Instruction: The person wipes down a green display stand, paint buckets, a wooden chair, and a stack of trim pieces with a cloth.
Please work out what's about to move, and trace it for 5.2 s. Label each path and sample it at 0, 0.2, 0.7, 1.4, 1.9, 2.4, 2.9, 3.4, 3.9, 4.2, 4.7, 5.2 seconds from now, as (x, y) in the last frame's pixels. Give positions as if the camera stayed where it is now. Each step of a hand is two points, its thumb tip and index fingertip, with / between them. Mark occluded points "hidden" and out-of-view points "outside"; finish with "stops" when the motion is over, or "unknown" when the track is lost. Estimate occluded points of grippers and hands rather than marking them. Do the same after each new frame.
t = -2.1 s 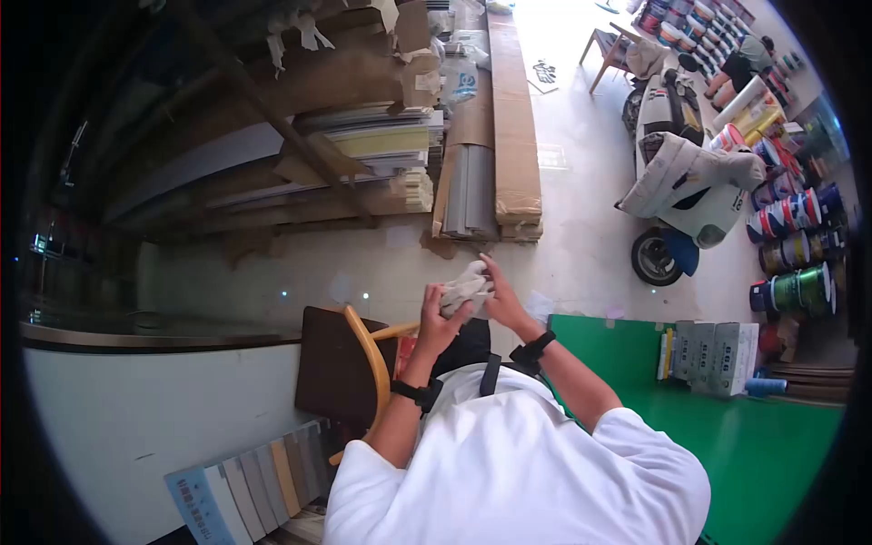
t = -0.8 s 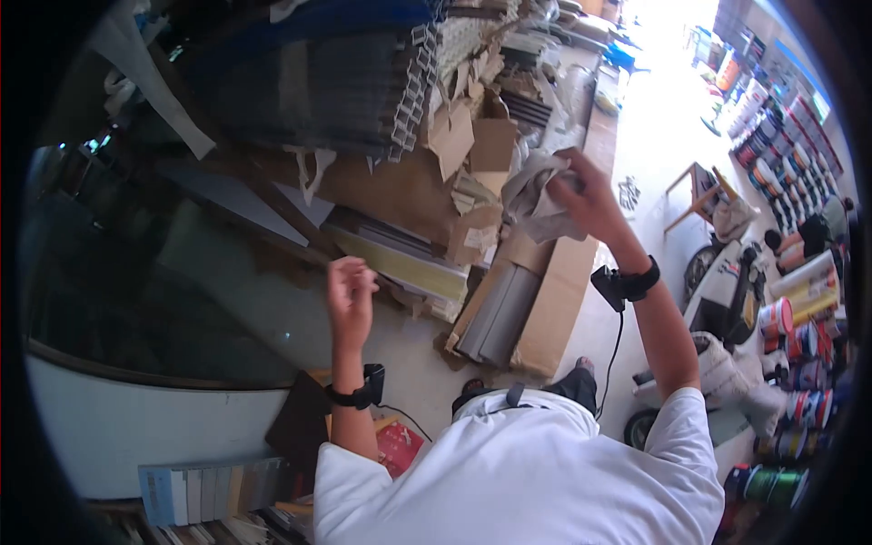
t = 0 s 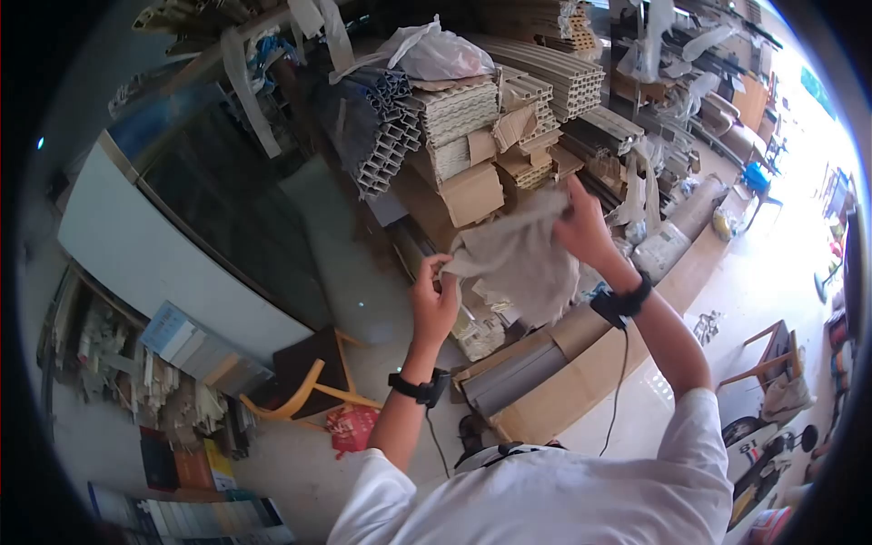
light gray cleaning cloth: (518, 256) (485, 193) (438, 196) (382, 221) (372, 207) (365, 187) (368, 180) (373, 182) (369, 190) (372, 207) (365, 179) (370, 160)
left hand: (451, 271)/(448, 256) (434, 235)/(429, 222) (408, 227)/(422, 223) (350, 188)/(345, 170) (344, 136)/(348, 123) (339, 159)/(338, 144) (354, 163)/(351, 147) (353, 163)/(357, 146) (353, 163)/(355, 146) (355, 185)/(342, 165) (357, 193)/(345, 172) (379, 182)/(356, 158)
right hand: (557, 216)/(558, 192) (520, 145)/(530, 124) (463, 174)/(465, 154) (417, 236)/(421, 214) (388, 234)/(396, 201) (386, 182)/(384, 151) (378, 164)/(358, 150) (391, 168)/(366, 149) (380, 165)/(358, 147) (372, 162)/(352, 147) (382, 160)/(356, 145) (396, 166)/(394, 150)

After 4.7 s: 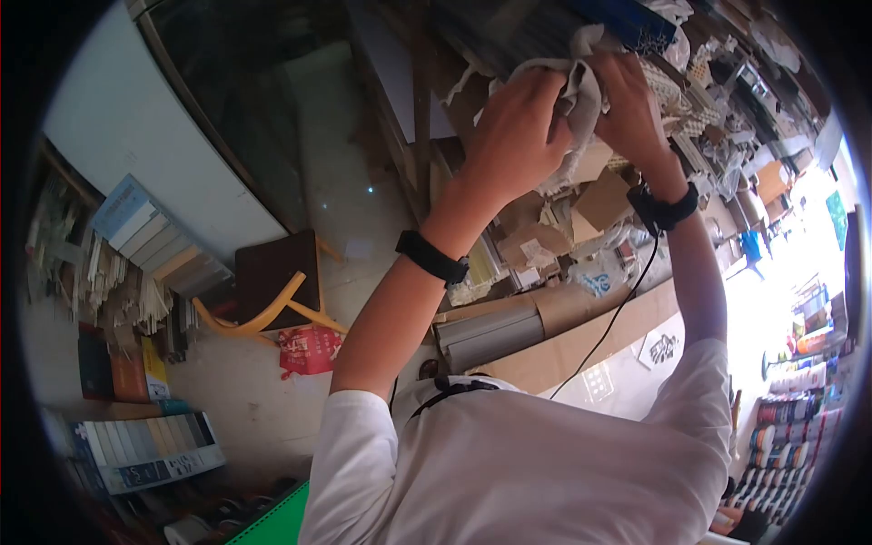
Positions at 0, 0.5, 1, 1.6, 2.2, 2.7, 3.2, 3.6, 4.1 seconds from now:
light gray cleaning cloth: (578, 106) (588, 87) (563, 107) (572, 103) (503, 146) (577, 189) (604, 179) (579, 165) (558, 273)
left hand: (567, 118)/(568, 84) (599, 123)/(591, 78) (515, 84)/(510, 67) (533, 98)/(531, 74) (480, 131)/(480, 116) (576, 188)/(577, 171) (603, 175)/(606, 158) (584, 168)/(590, 161) (557, 283)/(559, 274)
right hand: (592, 94)/(585, 59) (597, 110)/(618, 96) (582, 100)/(611, 100) (595, 104)/(616, 76) (511, 216)/(512, 182) (567, 252)/(572, 229) (596, 257)/(606, 225) (571, 282)/(581, 253) (578, 396)/(575, 380)

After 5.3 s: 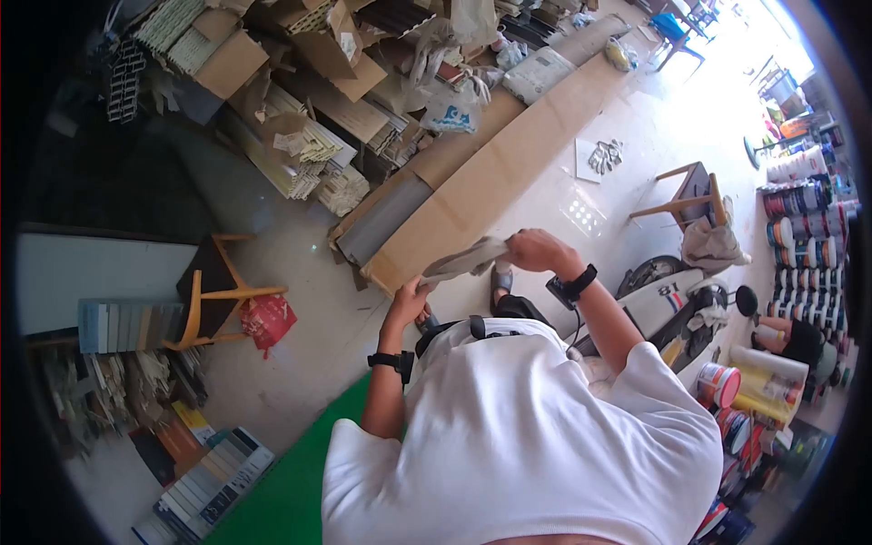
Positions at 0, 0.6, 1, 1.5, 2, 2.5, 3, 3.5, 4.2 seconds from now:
light gray cleaning cloth: (466, 260) (515, 159) (470, 105) (447, 38) (469, 40) (469, 45) (434, 20) (418, 27) (420, 33)
left hand: (434, 288)/(431, 289) (492, 158)/(486, 157) (411, 92)/(397, 93) (402, 21)/(391, 18) (424, 22)/(407, 20) (425, 24)/(405, 21) (409, 22)/(389, 14) (431, 38)/(413, 21) (439, 38)/(412, 24)
right hand: (505, 256)/(516, 257) (544, 196)/(538, 183) (520, 114)/(512, 93) (490, 59)/(491, 52) (518, 52)/(522, 47) (515, 59)/(516, 52) (465, 10)/(462, 7) (415, 6)/outside (411, 8)/(402, 6)

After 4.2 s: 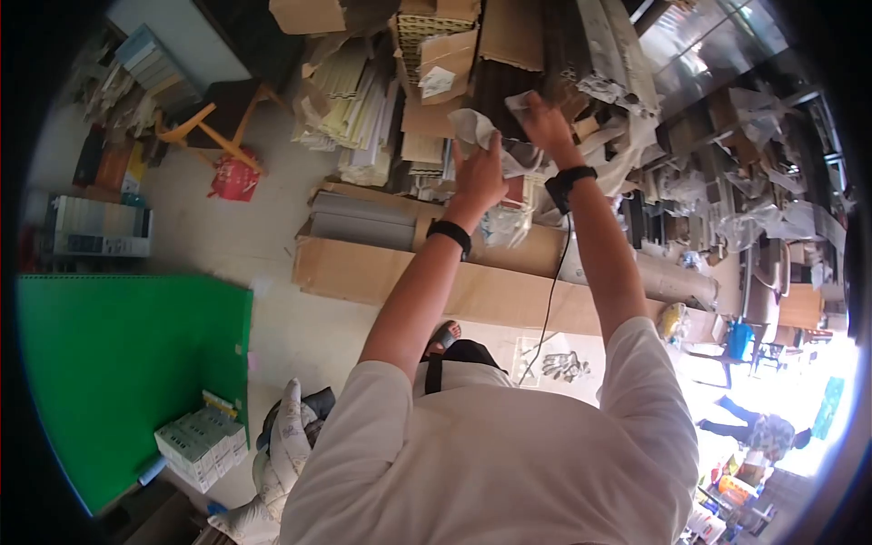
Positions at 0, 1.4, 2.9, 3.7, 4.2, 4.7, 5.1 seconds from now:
light gray cleaning cloth: (497, 147) (496, 122) (487, 103) (507, 122) (502, 109) (504, 105) (508, 117)
left hand: (499, 173)/(495, 133) (493, 138)/(494, 115) (482, 155)/(486, 114) (484, 167)/(493, 149) (480, 155)/(489, 126) (486, 148)/(494, 117) (492, 160)/(496, 138)
right hand: (528, 113)/(527, 101) (508, 119)/(513, 111) (482, 79)/(487, 71) (475, 119)/(482, 105) (477, 99)/(482, 81) (477, 88)/(481, 73) (483, 98)/(492, 87)

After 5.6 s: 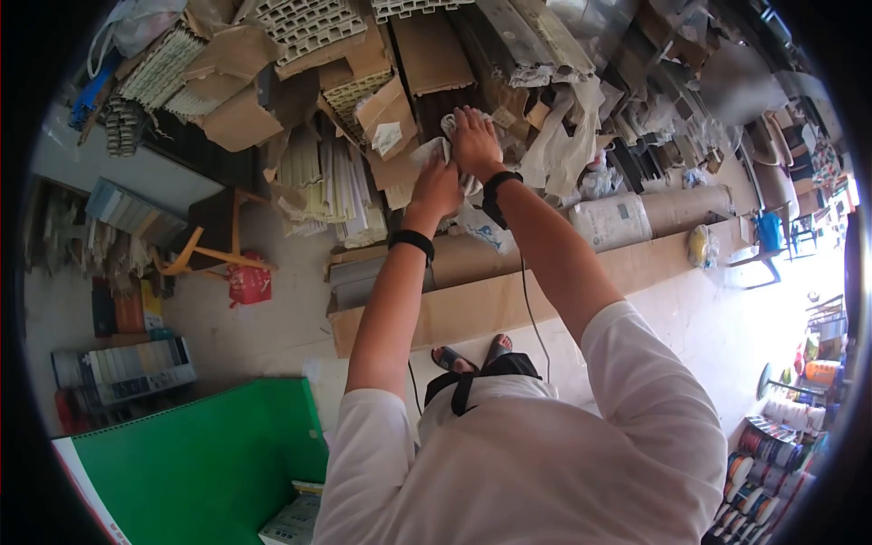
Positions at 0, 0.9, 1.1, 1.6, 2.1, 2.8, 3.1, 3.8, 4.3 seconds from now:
light gray cleaning cloth: (455, 150) (474, 180) (474, 178) (463, 195) (458, 191) (455, 214) (436, 251) (399, 411) (342, 469)
left hand: (458, 185)/(453, 155) (461, 199)/(460, 171) (453, 205)/(453, 173) (438, 234)/(433, 230) (431, 209)/(446, 203) (433, 243)/(456, 241) (406, 290)/(425, 281) (389, 421)/(377, 406) (342, 485)/(330, 478)
right hand: (452, 132)/(458, 109) (482, 167)/(465, 152) (481, 145)/(466, 136) (459, 131)/(450, 125) (447, 135)/(440, 123) (450, 146)/(442, 139) (457, 200)/(453, 192) (408, 418)/(399, 390) (340, 461)/(341, 455)

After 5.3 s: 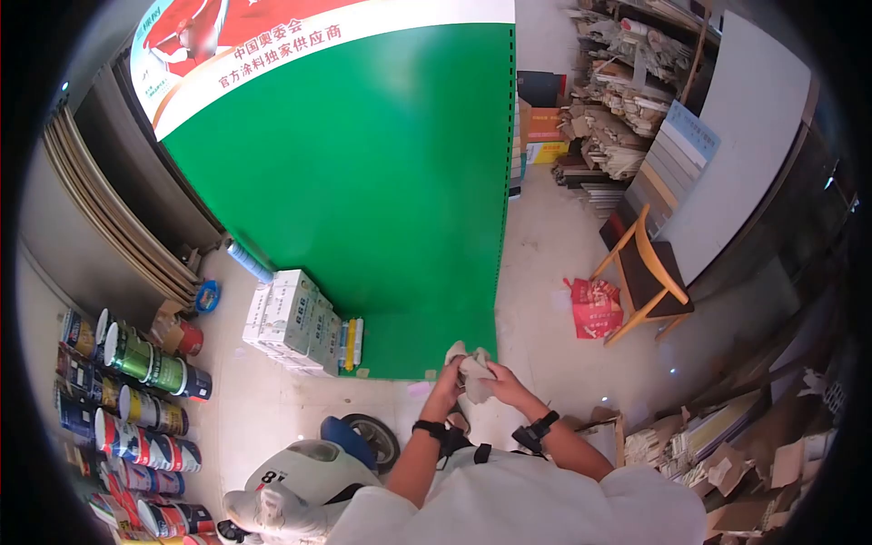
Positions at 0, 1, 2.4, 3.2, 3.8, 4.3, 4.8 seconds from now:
light gray cleaning cloth: (471, 372) (442, 169) (512, 27) (430, 119) (422, 85) (326, 70) (496, 19)
left hand: (462, 354)/(469, 354) (407, 177)/(406, 172) (521, 41)/(510, 19) (435, 109)/(419, 107) (440, 89)/(417, 76) (329, 57)/(304, 54) (496, 30)/(495, 16)
right hand: (480, 380)/(475, 364) (482, 168)/(458, 171) (520, 100)/(514, 90) (499, 138)/(497, 130) (502, 140)/(499, 136) (503, 135)/(501, 132) (505, 133)/(502, 132)

